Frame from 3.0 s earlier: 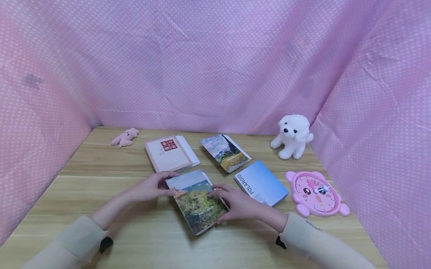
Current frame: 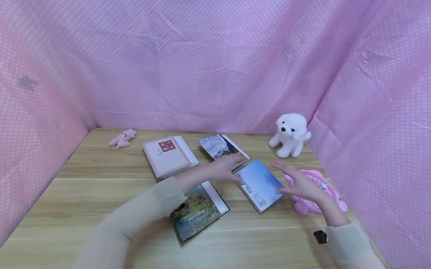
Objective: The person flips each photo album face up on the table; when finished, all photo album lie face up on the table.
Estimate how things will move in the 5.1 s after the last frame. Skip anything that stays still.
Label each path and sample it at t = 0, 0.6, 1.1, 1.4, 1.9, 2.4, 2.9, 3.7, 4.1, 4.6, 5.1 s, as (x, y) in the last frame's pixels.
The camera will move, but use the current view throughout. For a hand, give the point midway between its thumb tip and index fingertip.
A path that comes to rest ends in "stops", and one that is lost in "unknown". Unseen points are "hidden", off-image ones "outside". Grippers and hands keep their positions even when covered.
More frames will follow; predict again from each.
left hand: (245, 172) (245, 176) (245, 176) (245, 175) (244, 172) (244, 167) (248, 162) (247, 160) (243, 163) (241, 165) (238, 168)
right hand: (273, 180) (274, 187) (273, 187) (273, 187) (272, 181) (270, 180) (270, 179) (270, 184) (266, 187) (263, 189) (258, 194)

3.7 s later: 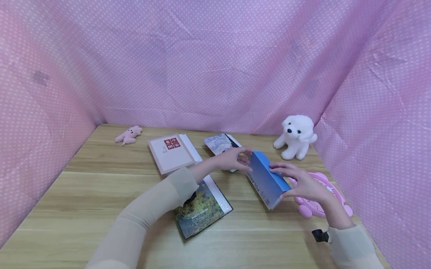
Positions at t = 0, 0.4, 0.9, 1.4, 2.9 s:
blue Polaroid photo album: (267, 181) (265, 180) (262, 180) (258, 184) (253, 191)
left hand: (253, 161) (248, 163) (246, 165) (243, 168) (228, 187)
right hand: (275, 186) (271, 189) (267, 191) (263, 195) (251, 205)

